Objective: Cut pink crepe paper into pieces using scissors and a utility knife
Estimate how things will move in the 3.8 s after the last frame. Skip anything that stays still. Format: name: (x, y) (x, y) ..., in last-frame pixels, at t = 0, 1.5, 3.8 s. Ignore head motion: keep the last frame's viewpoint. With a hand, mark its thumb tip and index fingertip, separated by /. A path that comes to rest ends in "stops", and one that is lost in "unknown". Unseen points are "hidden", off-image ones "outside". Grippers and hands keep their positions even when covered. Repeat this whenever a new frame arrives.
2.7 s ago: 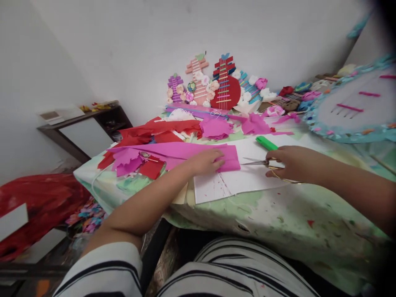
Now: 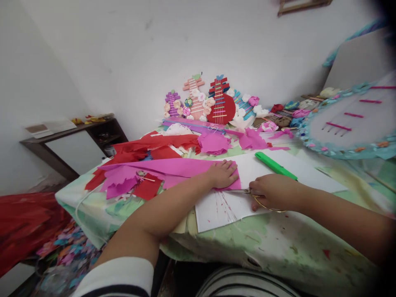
right hand: (253, 205)/(260, 199) (241, 206)/(251, 199) unknown

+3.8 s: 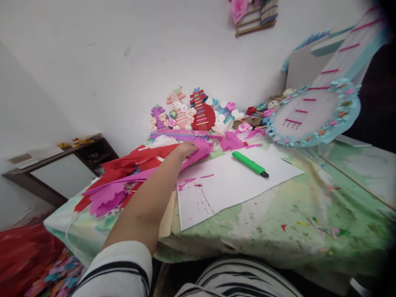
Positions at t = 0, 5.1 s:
long pink crepe paper strip: (148, 174) (174, 184)

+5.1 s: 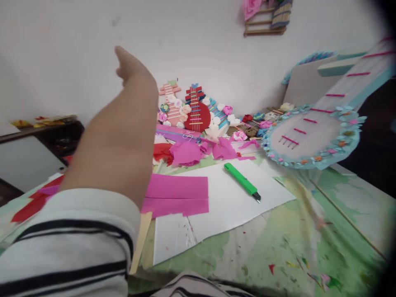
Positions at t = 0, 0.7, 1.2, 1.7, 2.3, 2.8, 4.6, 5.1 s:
gold-handled scissors: hidden hidden hidden (192, 179) (189, 167) (251, 158) hidden hidden
long pink crepe paper strip: (162, 194) (162, 194) (162, 194) (154, 189) (185, 185) (241, 177) (217, 180) (221, 179)

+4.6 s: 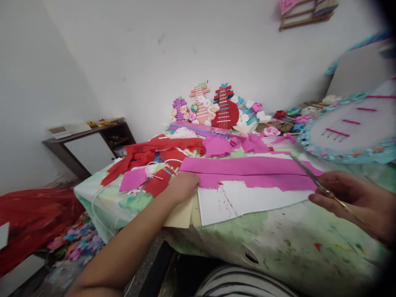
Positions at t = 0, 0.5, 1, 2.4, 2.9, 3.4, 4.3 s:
gold-handled scissors: hidden hidden (326, 202) (321, 179) (352, 176) (309, 161) (321, 182)
long pink crepe paper strip: (247, 172) (252, 170) (254, 168) (247, 169) (238, 169) (235, 168) (227, 168)
green utility knife: (263, 164) (263, 164) (263, 164) (263, 164) (263, 164) (263, 164) (313, 177)
left hand: (197, 184)/(195, 187) (197, 176)/(197, 178) (199, 163)/(200, 165) (246, 174)/(248, 170) (283, 186)/(284, 178) (280, 170)/(277, 173) (278, 163)/(277, 164)

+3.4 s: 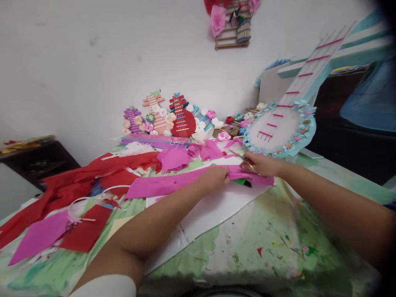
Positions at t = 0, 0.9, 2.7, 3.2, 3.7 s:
gold-handled scissors: (247, 163) (258, 181) (268, 171) (301, 208) (295, 210)
long pink crepe paper strip: (195, 178) (188, 179) (174, 197) (167, 198) (166, 199)
green utility knife: (243, 182) (248, 183) (280, 183) (300, 185) (300, 185)
left hand: (227, 176)/(226, 179) (226, 169)/(226, 170) (234, 197)/(225, 186) (251, 200)/(251, 187) (255, 206)/(255, 190)
right hand: (242, 167)/(245, 166) (252, 184)/(259, 184) (255, 176)/(262, 167) (304, 221)/(292, 201) (296, 226)/(288, 208)

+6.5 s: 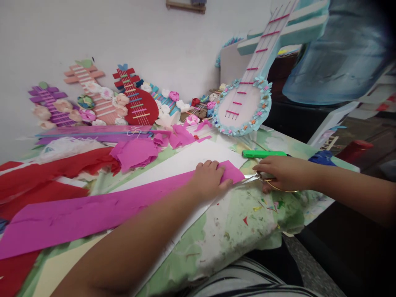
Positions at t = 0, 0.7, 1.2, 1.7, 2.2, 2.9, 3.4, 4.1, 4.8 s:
gold-handled scissors: hidden hidden (260, 173) (271, 172) (268, 173) (265, 177) (263, 180) stops
left hand: (233, 179)/(225, 171) (229, 175)/(225, 181) (234, 189)/(227, 191) (237, 196)/(232, 193) (237, 194)/(233, 192) (229, 176)/(225, 179) (230, 177)/(228, 165) (224, 176)/(222, 175) (224, 174)/(223, 173)

